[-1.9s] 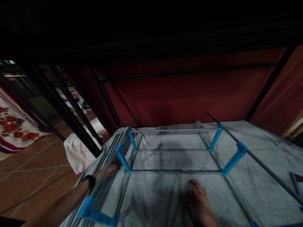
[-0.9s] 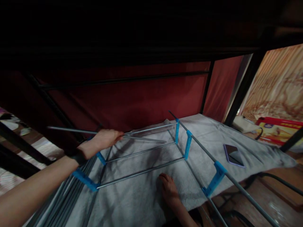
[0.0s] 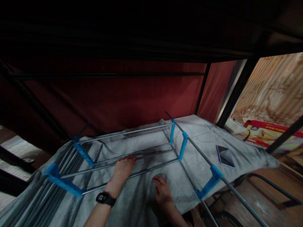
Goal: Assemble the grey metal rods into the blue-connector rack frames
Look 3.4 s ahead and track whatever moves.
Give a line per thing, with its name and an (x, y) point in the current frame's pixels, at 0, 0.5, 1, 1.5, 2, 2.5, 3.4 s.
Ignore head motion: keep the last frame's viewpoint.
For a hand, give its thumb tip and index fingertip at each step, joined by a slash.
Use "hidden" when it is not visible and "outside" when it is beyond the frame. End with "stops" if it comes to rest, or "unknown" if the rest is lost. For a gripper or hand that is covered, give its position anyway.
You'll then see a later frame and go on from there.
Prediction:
grey metal rod: (121, 161) (130, 159) (126, 153) (120, 152) (129, 146) (128, 144) (127, 142)
left hand: (134, 161)/(136, 159) (136, 161)/(140, 156) (130, 154)/(135, 149) (130, 148)/(131, 145) (138, 144)/(138, 142) (138, 143)/(138, 141) (138, 141)/(138, 139)

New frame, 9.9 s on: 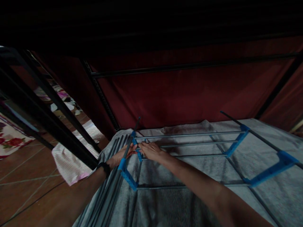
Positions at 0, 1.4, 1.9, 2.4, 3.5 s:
right hand: (140, 151)/(139, 148) (141, 149)/(137, 146) (141, 149)/(140, 147) (155, 154)/(148, 149) (220, 135)/(223, 133)

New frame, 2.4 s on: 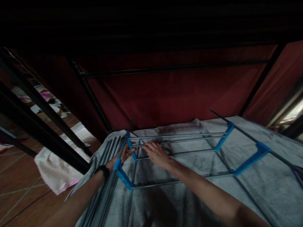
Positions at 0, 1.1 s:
left hand: (136, 149)/(136, 143) (133, 124)/(133, 118)
right hand: (149, 153)/(142, 149) (208, 132)/(211, 130)

